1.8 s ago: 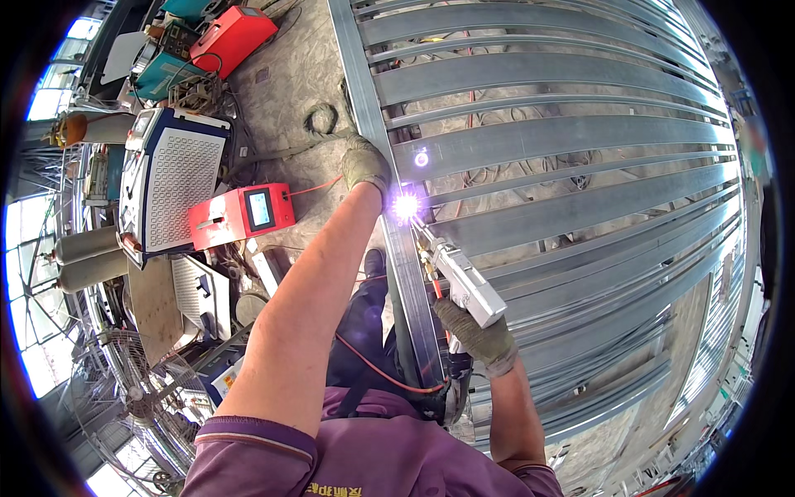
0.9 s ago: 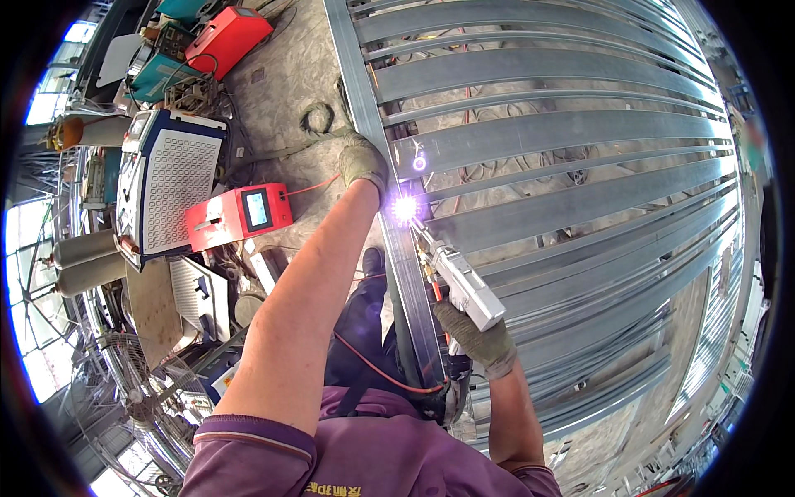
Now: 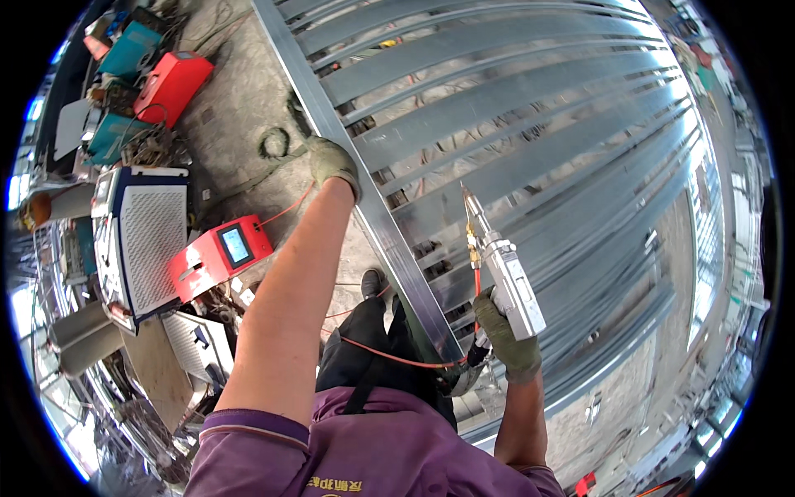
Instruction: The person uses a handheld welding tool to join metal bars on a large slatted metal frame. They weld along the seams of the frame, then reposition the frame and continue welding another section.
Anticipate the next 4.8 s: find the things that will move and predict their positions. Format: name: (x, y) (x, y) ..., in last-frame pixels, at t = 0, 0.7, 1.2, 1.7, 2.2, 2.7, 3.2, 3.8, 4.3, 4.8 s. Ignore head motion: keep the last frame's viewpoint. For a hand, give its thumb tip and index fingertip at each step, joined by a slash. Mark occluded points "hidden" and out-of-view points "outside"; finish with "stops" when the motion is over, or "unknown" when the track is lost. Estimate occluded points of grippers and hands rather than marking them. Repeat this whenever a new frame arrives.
silver handheld welding gun: (509, 283) (596, 360) (646, 295) (490, 250) (479, 248) (475, 249) (477, 251) (479, 256) (482, 259) (483, 262)
green-sleeved welding cable: (435, 360) (441, 384) (463, 397) (453, 375) stops
left hand: (325, 147)/(321, 145) (346, 147)/(349, 164) (344, 159)/(346, 175) stops
right hand: (479, 306)/(481, 300) (564, 361)/(570, 354) (629, 309)/(621, 318) (476, 280)/(468, 261) (464, 280)/(455, 253) (460, 282)/(454, 253) (462, 283)/(455, 254) (464, 288)/(456, 264) (466, 291)/(458, 266) (468, 294)/(460, 271)

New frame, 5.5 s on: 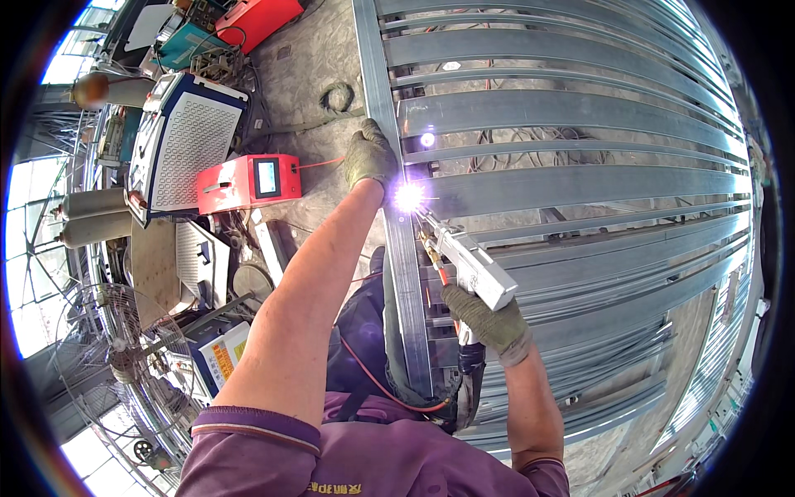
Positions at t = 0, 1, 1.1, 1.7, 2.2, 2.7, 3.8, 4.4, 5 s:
silver handheld welding gun: (476, 268) (475, 276) (475, 276) (475, 279) (475, 282) (474, 287) (474, 296) (473, 300) (488, 296)
green-sleeved welding cable: (400, 376) (400, 379) (400, 380) (401, 380) (401, 382) (404, 384) (449, 416) (451, 419) (452, 408)
right hand: (447, 294)/(449, 268) (447, 304)/(448, 275) (447, 304)/(449, 275) (449, 306)/(449, 280) (448, 309)/(449, 285) (449, 313)/(451, 285) (449, 324)/(451, 298) (449, 328)/(450, 300) (458, 321)/(457, 298)

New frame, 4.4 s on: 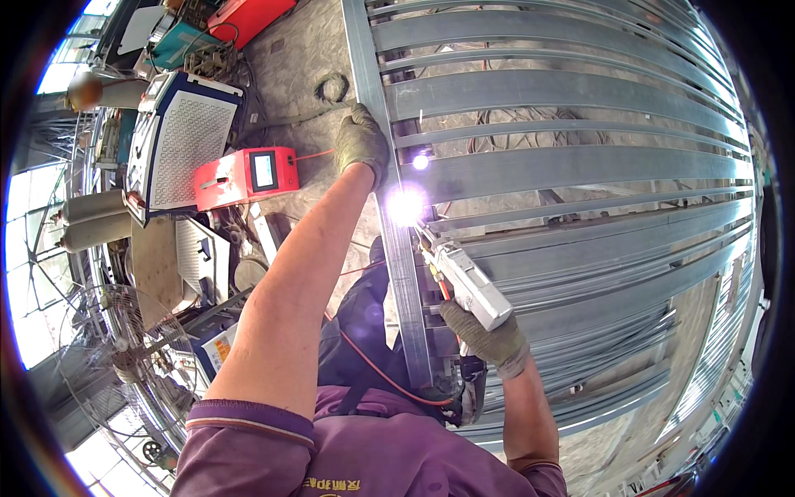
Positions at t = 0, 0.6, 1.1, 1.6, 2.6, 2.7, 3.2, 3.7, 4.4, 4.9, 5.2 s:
silver handheld welding gun: (471, 286) (486, 281) (466, 275) (465, 276) (464, 282) (464, 281) (465, 285) (495, 296) (499, 332) (475, 383) (505, 451)
green-sleeved welding cable: (450, 410) (451, 398) (448, 397) (448, 397) (446, 397) (446, 397) (447, 400) (455, 398) (426, 396) (367, 369) (350, 335)
left hand: (358, 107)/(363, 123) (353, 105)/(358, 125) (354, 106)/(358, 126) (356, 106)/(360, 126) (358, 107)/(359, 123) (358, 107)/(359, 123) (356, 108)/(359, 125) (354, 104)/(358, 124) (359, 99)/(366, 114) (372, 335)/(380, 305) (376, 365)/(391, 330)
right hand: (446, 315)/(446, 286) (455, 308)/(454, 285) (441, 307)/(441, 281) (438, 306)/(441, 280) (438, 309)/(441, 284) (438, 310)/(441, 285) (438, 312)/(442, 288) (467, 317)/(470, 302) (464, 343)/(469, 336) (432, 380)/(435, 375) (452, 434)/(462, 413)

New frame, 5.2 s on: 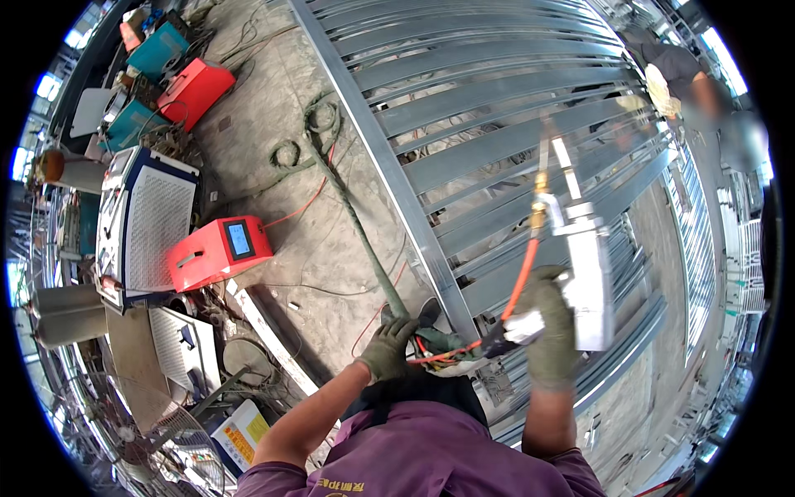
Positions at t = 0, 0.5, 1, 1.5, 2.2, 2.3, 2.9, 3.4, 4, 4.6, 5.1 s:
silver handheld welding gun: (584, 273) (676, 267) (597, 253) (520, 267) (560, 237) (575, 227) (497, 224) (487, 227) stops
green-sleeved welding cable: (400, 317) (392, 332) (370, 376) (326, 419) (339, 392) (353, 390) (420, 360) (427, 359) stops
left hand: (417, 365)/(420, 326) (422, 348)/(423, 327) (407, 390)/(400, 379) (366, 436)/(362, 435) (383, 410)/(371, 398) (397, 409)/(389, 394) (443, 408)/(440, 400) (454, 408)/(449, 401) stops
right hand: (544, 287)/(538, 277) (657, 259)/(636, 245) (580, 257)/(572, 257) (503, 272)/(501, 271) (550, 243)/(539, 239) (568, 231)/(554, 228) (490, 238)/(479, 228) (479, 241)/(469, 227) (477, 244)/(467, 234) (478, 246)/(468, 245) (480, 247)/(469, 242)

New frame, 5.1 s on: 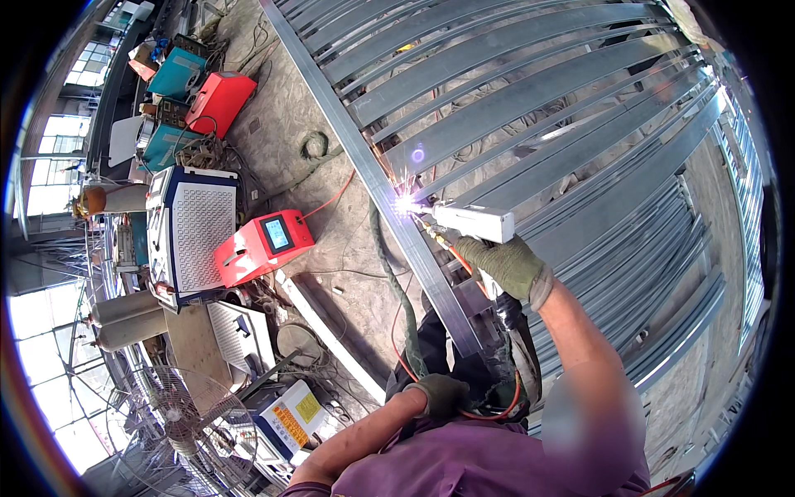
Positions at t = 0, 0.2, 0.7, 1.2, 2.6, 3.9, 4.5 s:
silver handheld welding gun: (472, 224) (473, 225) (476, 228) (493, 236) (482, 239) stops
green-sleeved welding cable: (416, 364) (416, 364) (419, 364) (419, 364) (425, 367) (430, 370) (433, 370)
left hand: (457, 408)/(458, 399) (459, 408)/(458, 399) (457, 406)/(458, 397) (459, 408)/(459, 400) (455, 416)/(466, 402) (467, 416)/(476, 402) (470, 417)/(479, 403)
right hand: (459, 243)/(454, 235) (460, 244)/(456, 236) (463, 246)/(457, 234) (480, 256)/(475, 236) (471, 259)/(465, 246) (474, 262)/(467, 247) (476, 264)/(471, 256)

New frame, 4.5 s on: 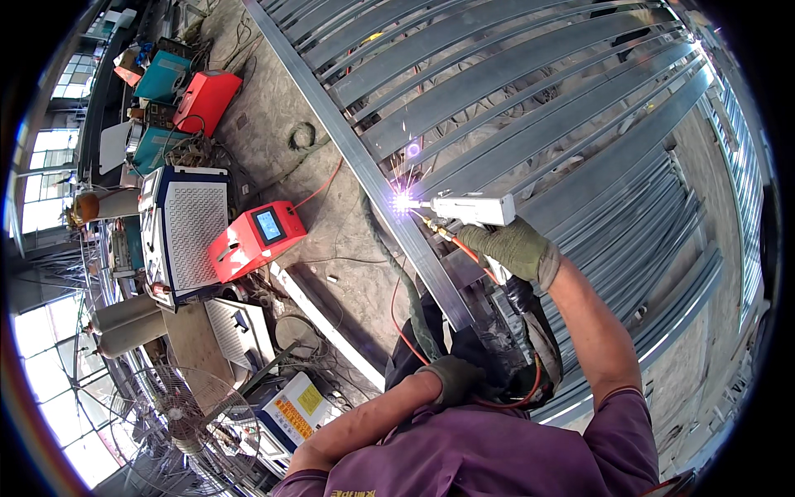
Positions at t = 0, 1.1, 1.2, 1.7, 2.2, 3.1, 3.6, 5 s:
silver handheld welding gun: (472, 210) (474, 216) (475, 217) (477, 220) (480, 222) (483, 227) (485, 231) (505, 235)
right hand: (462, 232)/(457, 226) (463, 237)/(454, 216) (464, 238)/(455, 216) (466, 241)/(457, 219) (469, 246)/(462, 229) (473, 249)/(465, 231) (476, 251)/(467, 235) (499, 256)/(490, 237)

